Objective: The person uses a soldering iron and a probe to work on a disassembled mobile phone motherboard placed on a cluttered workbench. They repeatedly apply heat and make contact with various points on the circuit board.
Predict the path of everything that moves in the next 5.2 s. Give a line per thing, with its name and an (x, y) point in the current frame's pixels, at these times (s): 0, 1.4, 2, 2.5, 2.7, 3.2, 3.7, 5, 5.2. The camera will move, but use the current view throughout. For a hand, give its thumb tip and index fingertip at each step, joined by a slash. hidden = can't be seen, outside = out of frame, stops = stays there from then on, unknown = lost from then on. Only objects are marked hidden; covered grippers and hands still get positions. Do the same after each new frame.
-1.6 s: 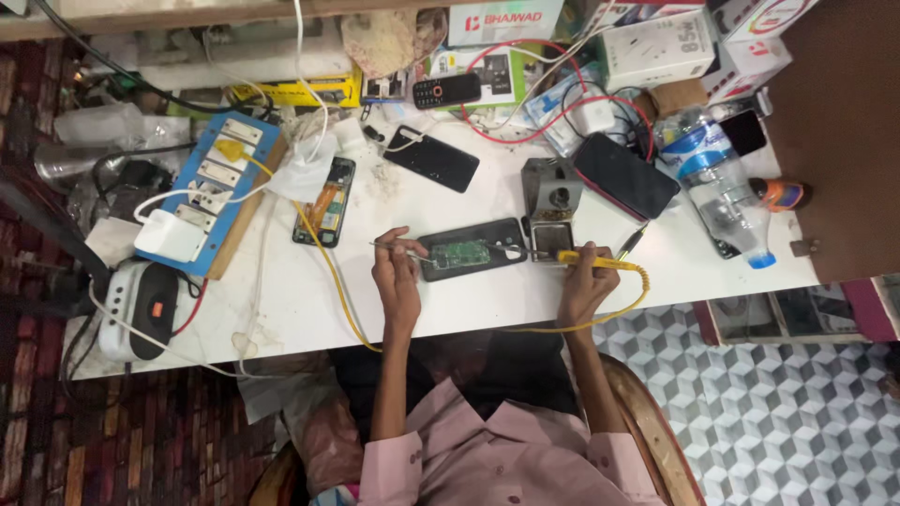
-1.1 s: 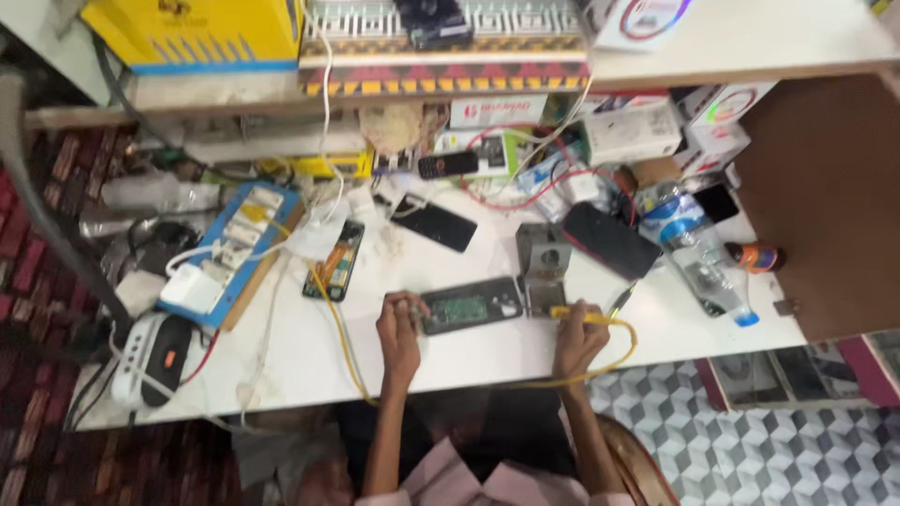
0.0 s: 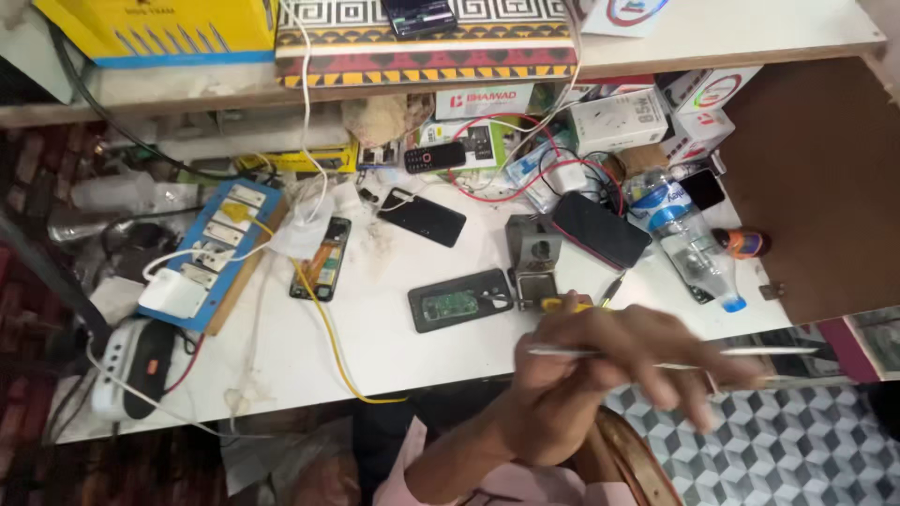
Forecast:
yellow soldering iron: (554, 304) (563, 309) (561, 308) (563, 304) (562, 303) (574, 306) (573, 307) (561, 311) (572, 311)
thin metal probe (tweezers): (661, 356) (409, 293) stops
left hand: (587, 359)/(637, 392) (398, 282)/(411, 279) (409, 290)/(417, 299) (402, 287)/(414, 303) stops

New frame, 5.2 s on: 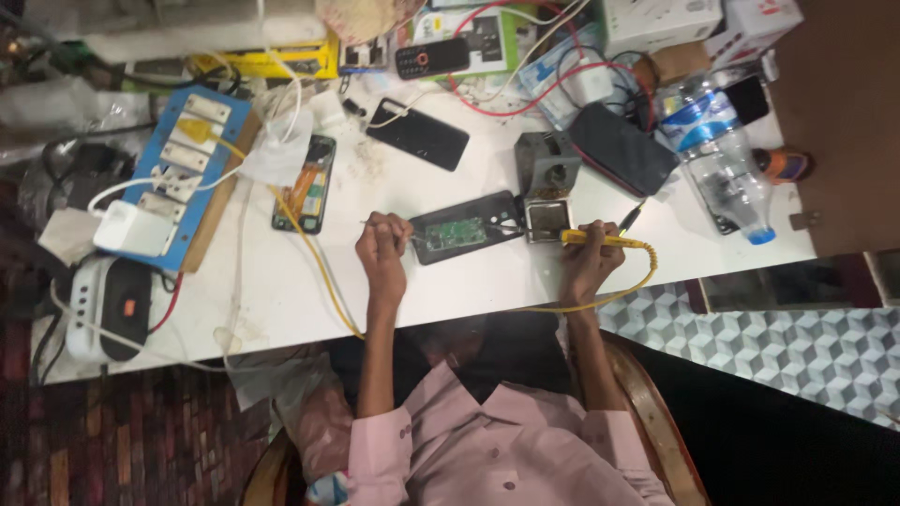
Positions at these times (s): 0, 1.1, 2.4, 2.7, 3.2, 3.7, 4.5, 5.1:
thin metal probe (tweezers): (395, 229) (395, 216) (436, 232) (443, 237) (443, 228) (395, 234) (402, 238) (401, 246)
left hand: (380, 224)/(396, 238) (363, 202)/(391, 212) (460, 257)/(440, 215) (449, 250)/(443, 236) (452, 242)/(446, 224) (381, 220)/(400, 218) (389, 229)/(405, 238) (395, 234)/(410, 247)

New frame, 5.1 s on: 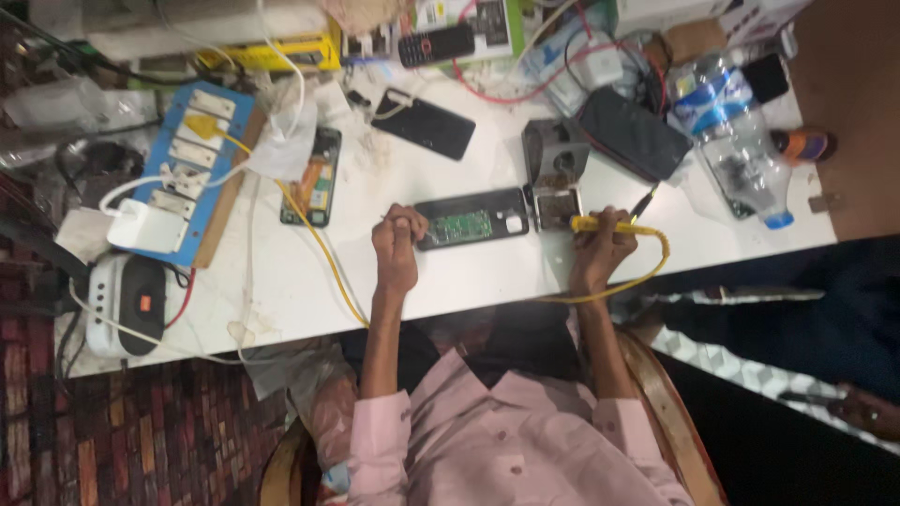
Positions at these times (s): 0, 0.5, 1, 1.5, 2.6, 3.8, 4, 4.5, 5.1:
thin metal probe (tweezers): (408, 228) (411, 222) (409, 220) (409, 221) (408, 218) (401, 222) (401, 209) (593, 99) (422, 192)
left hand: (402, 216)/(417, 228) (403, 213)/(416, 229) (402, 210)/(412, 226) (400, 211)/(413, 227) (396, 211)/(414, 226) (387, 203)/(406, 220) (386, 193)/(407, 208) (517, 68)/(564, 80) (392, 187)/(411, 186)

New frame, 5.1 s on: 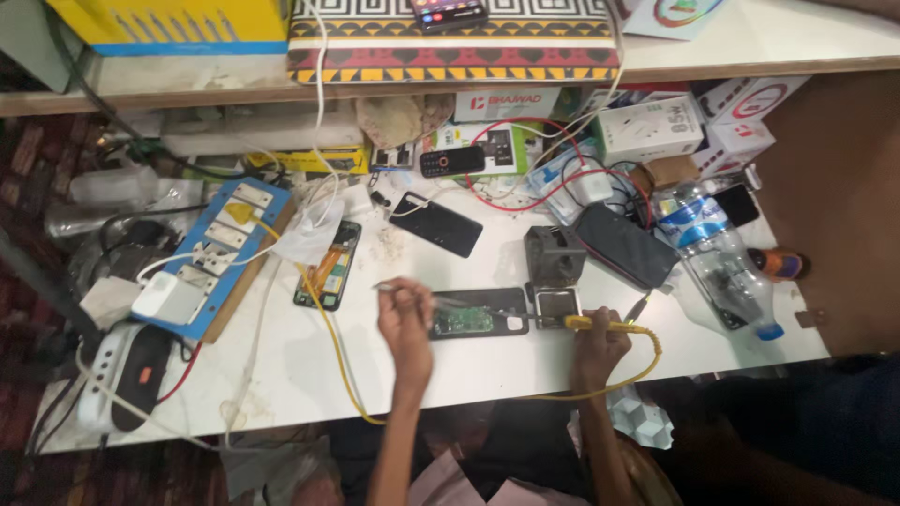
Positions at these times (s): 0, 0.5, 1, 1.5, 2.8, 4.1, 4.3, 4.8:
thin metal probe (tweezers): (425, 297) (410, 306) (412, 302) (415, 310) (415, 314) (409, 311) stops
left hand: (400, 292)/(416, 291) (392, 290)/(409, 297) (404, 296)/(418, 306) (413, 298)/(422, 313) (413, 304)/(423, 320) (402, 306)/(416, 319) (403, 306)/(412, 318) (400, 301)/(411, 312)

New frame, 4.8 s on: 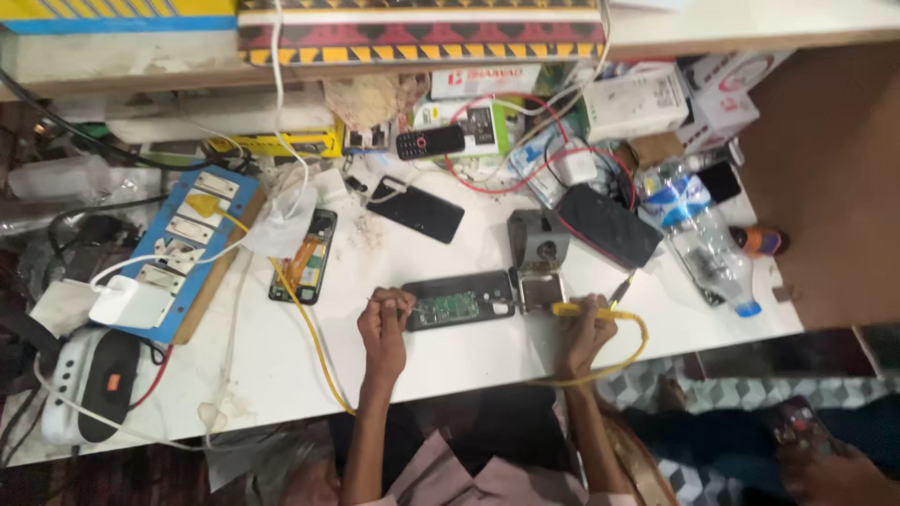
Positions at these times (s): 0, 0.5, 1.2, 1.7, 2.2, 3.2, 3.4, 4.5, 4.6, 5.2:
right hand: (596, 299)/(571, 307) (584, 295)/(568, 313) (593, 296)/(571, 314) (588, 301)/(569, 318) (593, 299)/(574, 312) (578, 294)/(570, 312) (573, 296)/(568, 314) (603, 304)/(586, 306) (607, 304)/(589, 303) (593, 300)/(585, 296)

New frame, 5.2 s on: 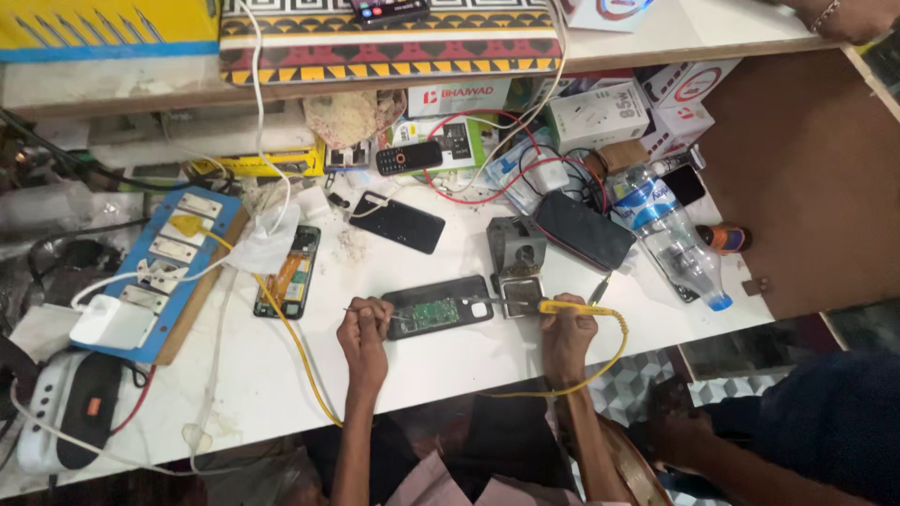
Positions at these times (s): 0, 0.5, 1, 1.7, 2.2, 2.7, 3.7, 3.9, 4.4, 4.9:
right hand: (565, 300)/(557, 297) (588, 300)/(565, 303) (585, 297)/(556, 300) (584, 294)/(562, 292) (566, 298)/(552, 305) (557, 301)/(545, 313) stops

